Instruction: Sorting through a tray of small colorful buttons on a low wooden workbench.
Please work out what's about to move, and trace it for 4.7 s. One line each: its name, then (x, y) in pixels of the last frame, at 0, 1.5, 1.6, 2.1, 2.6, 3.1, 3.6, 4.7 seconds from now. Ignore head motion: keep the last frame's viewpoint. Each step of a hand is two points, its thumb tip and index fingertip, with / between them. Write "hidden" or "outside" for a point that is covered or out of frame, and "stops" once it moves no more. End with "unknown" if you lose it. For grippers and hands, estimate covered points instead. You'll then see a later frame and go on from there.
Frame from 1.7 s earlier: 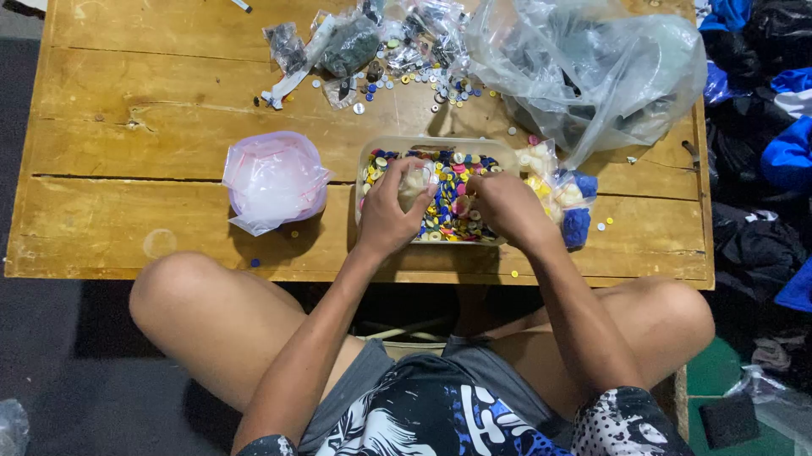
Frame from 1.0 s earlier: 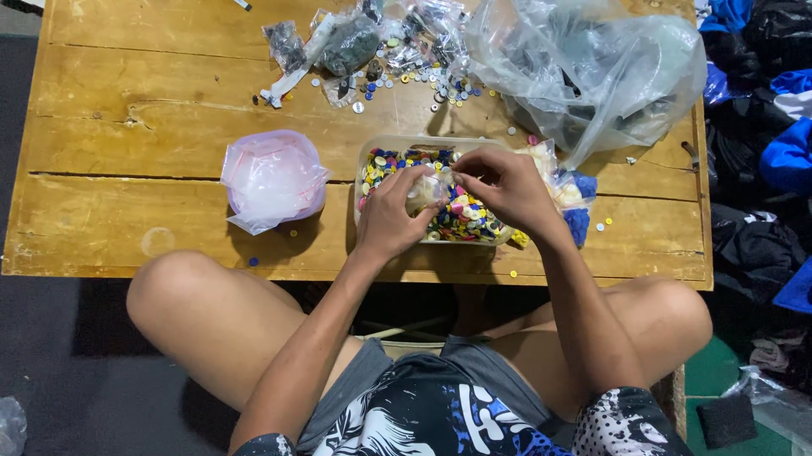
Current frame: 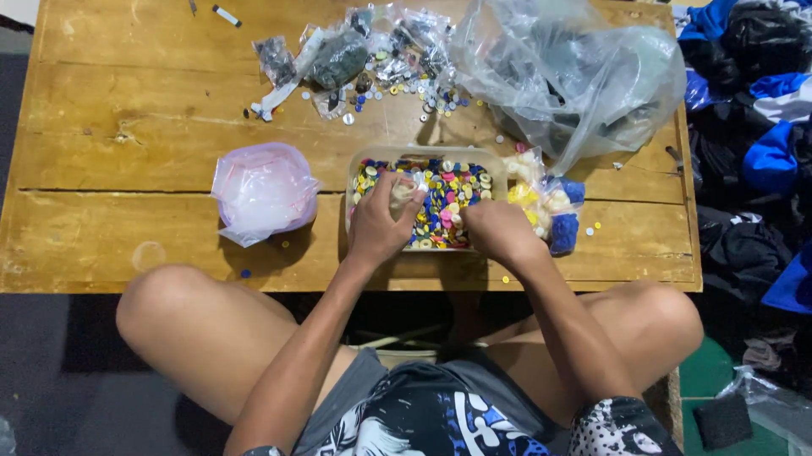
small clear bag of cream buttons: (405, 194) (412, 191) (416, 190) (415, 199) (419, 200) (424, 208) stops
left hand: (423, 193)/(411, 187) (414, 210)/(414, 169) (412, 213)/(415, 173) (414, 220)/(419, 190) (418, 214)/(425, 202) (430, 225)/(429, 200) (432, 220)/(430, 206) (431, 210)/(436, 205)
right hand: (477, 229)/(475, 227) (442, 181)/(436, 168) (435, 186)/(429, 177) (436, 203)/(419, 191) (432, 200)/(421, 186) (437, 201)/(424, 187) (435, 208)/(424, 191) (436, 204)/(426, 195)

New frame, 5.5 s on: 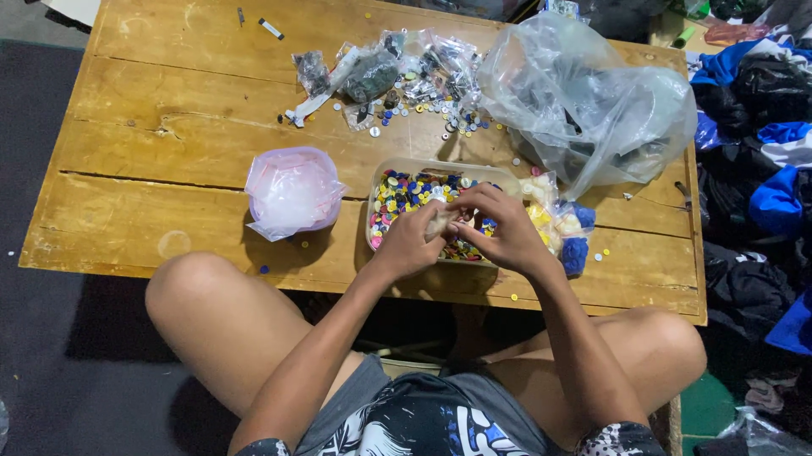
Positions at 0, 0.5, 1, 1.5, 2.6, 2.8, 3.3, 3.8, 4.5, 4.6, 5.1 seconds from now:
small clear bag of cream buttons: (440, 223) (439, 222) (438, 225) (442, 219) (409, 197) (409, 192) (407, 195) (401, 193) (384, 185) (376, 181) (369, 178)
left hand: (438, 244)/(451, 223) (443, 236)/(450, 219) (447, 245)/(455, 224) (450, 234)/(453, 214) (435, 195)/(420, 189) (430, 184)/(425, 189) (429, 189)/(422, 193) (423, 186)/(422, 192) (400, 174)/(403, 179) (397, 171)/(398, 178) (386, 167)/(386, 177)
right hand: (450, 224)/(444, 205) (454, 222)/(450, 211) (453, 219)/(448, 214) (458, 218)/(455, 215) (475, 225)/(463, 217) (463, 204)/(459, 188) (467, 228)/(458, 223) (457, 211)/(449, 204) (454, 219)/(446, 208) (437, 216)/(429, 194) (429, 230)/(422, 223)

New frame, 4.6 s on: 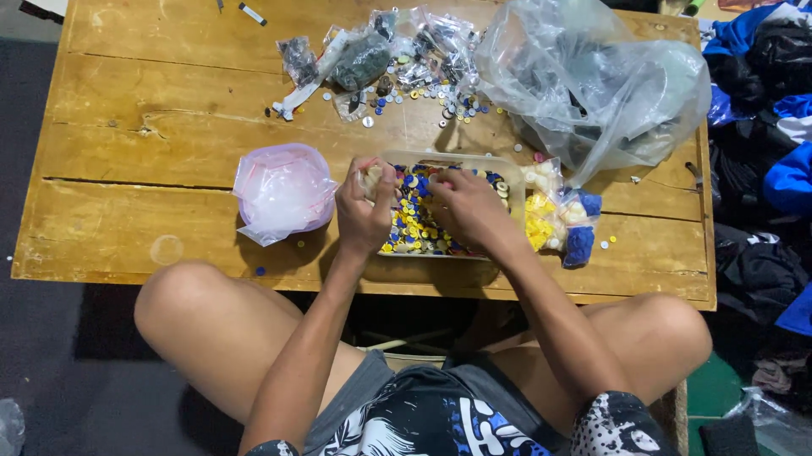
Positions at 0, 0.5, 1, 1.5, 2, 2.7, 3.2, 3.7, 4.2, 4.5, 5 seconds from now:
small clear bag of cream buttons: (369, 180) (361, 177) (359, 178) (360, 179) (379, 186) (421, 200) (412, 194) (412, 197) (403, 189) (402, 193) (386, 181)
left hand: (391, 169)/(392, 175) (379, 165)/(379, 175) (377, 165)/(377, 174) (379, 167)/(379, 175) (401, 178)/(393, 178) (431, 212)/(423, 195) (425, 207)/(420, 183) (425, 201)/(417, 182) (418, 186)/(413, 180) (419, 186)/(417, 183) (413, 180)/(392, 164)
right hand: (436, 210)/(427, 187) (428, 225)/(421, 217) (405, 199)/(391, 188) (411, 202)/(411, 196) (424, 206)/(420, 200) (445, 189)/(442, 171) (515, 266)/(487, 239) outside (590, 343)/(592, 336) (493, 189)/(488, 193) (409, 245)/(400, 243)

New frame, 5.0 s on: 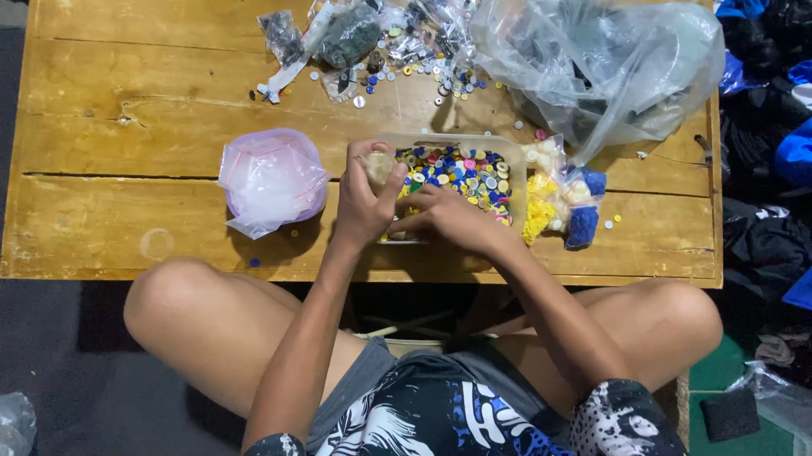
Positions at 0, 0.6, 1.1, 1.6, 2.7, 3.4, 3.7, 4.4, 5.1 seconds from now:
small clear bag of cream buttons: (378, 167) (376, 165) (383, 170) (378, 163) (395, 173) stops
left hand: (406, 165)/(383, 148) (394, 160)/(392, 152) (400, 164)/(393, 158) (390, 155)/(393, 156) (412, 168)/(405, 161) stops
right hand: (405, 233)/(396, 230) (445, 195)/(446, 184) (426, 220)/(420, 209) (441, 220)/(426, 202) (480, 183)/(458, 167) (438, 223)/(418, 199) (480, 182)/(468, 161) (473, 194)/(448, 187) (490, 181)/(477, 171)

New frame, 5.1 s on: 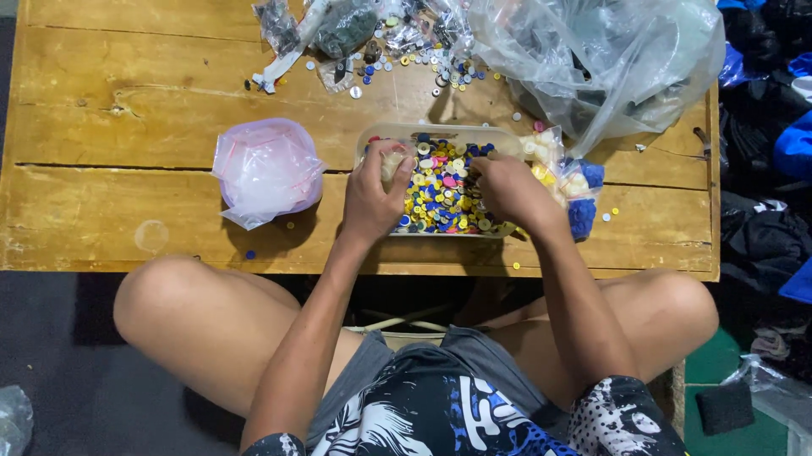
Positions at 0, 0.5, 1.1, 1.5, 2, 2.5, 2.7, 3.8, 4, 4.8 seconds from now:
small clear bag of cream buttons: (392, 163) (393, 163) (393, 164) (393, 165) (395, 165) (393, 167) (396, 166) (416, 182) (426, 191) (435, 192)
left hand: (411, 158)/(404, 150) (411, 158)/(405, 150) (411, 160)/(404, 151) (412, 159)/(405, 151) (413, 160)/(405, 151) (412, 161)/(405, 152) (414, 161)/(407, 153) (438, 187)/(424, 171) (442, 205)/(435, 184) (443, 211)/(457, 174)
right hand: (488, 173)/(474, 164) (441, 191)/(428, 169) (459, 190)/(472, 185) (459, 208)/(434, 183) (463, 209)/(456, 180) (475, 171)/(459, 152) (494, 180)/(478, 171) (469, 176)/(464, 166) (447, 180)/(445, 168) (456, 188)/(444, 182)

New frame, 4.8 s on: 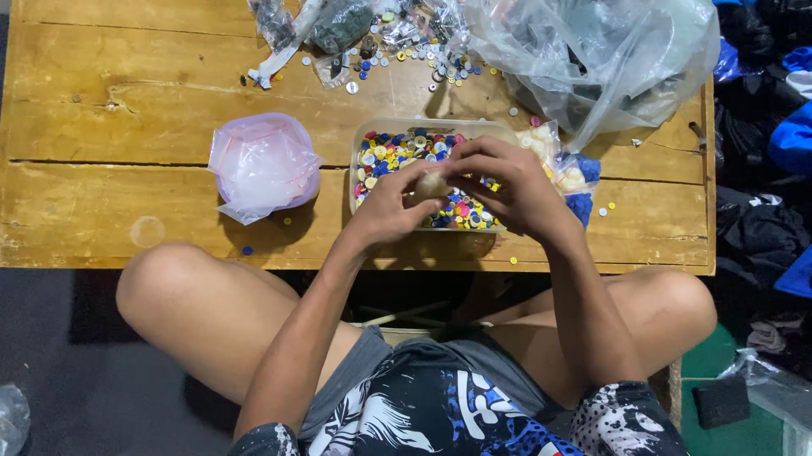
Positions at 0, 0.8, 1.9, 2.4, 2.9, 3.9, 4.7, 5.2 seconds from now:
small clear bag of cream buttons: (431, 185) (433, 182) (425, 178) (396, 165) (390, 162) (394, 165) (396, 164) (417, 176)
left hand: (440, 204)/(453, 167) (446, 199)/(448, 168) (437, 189)/(445, 174) (417, 160)/(416, 155) (419, 158)/(406, 154) (420, 159)/(409, 156) (420, 159)/(408, 155) (442, 183)/(430, 169)
right hand: (452, 180)/(440, 174) (457, 178)/(448, 167) (463, 177)/(445, 158) (437, 208)/(435, 166) (470, 179)/(459, 167) (435, 202)/(426, 181) (475, 195)/(469, 186) (462, 167)/(460, 154)

